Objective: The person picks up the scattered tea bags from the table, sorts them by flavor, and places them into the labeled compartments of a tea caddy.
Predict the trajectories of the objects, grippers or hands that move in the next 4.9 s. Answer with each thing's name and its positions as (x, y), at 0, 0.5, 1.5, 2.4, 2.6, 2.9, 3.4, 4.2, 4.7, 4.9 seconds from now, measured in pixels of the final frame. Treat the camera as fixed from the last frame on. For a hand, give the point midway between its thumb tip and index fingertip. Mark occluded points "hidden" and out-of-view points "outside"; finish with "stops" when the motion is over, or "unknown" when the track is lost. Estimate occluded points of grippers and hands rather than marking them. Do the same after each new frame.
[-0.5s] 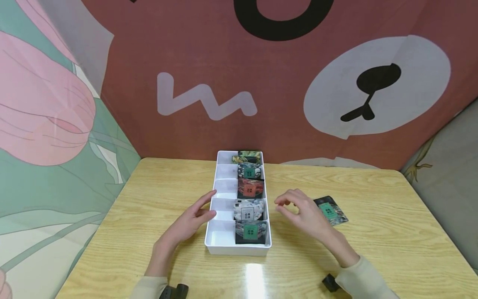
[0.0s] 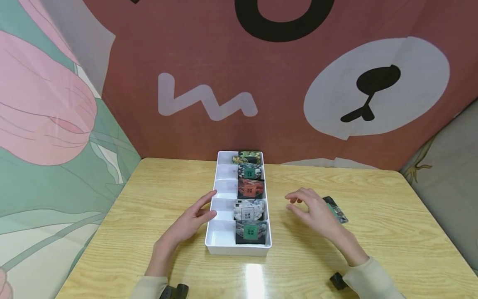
black tea bag with green label: (333, 210) (333, 210) (329, 211) (331, 212) (330, 213) (330, 213) (326, 213) (317, 213) (311, 215) (308, 216)
right hand: (288, 204) (304, 203) (320, 203) (324, 205) (324, 204) (323, 201) (320, 203) (309, 207) (303, 209) (300, 210)

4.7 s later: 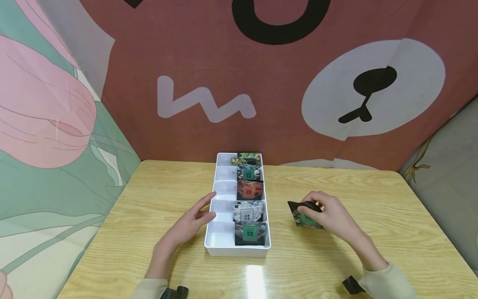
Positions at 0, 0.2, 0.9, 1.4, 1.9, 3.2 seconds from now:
black tea bag with green label: (306, 215) (303, 216) (295, 218) (288, 216) (278, 216) hidden
right hand: (302, 210) (299, 210) (292, 214) (283, 214) (276, 217) unknown

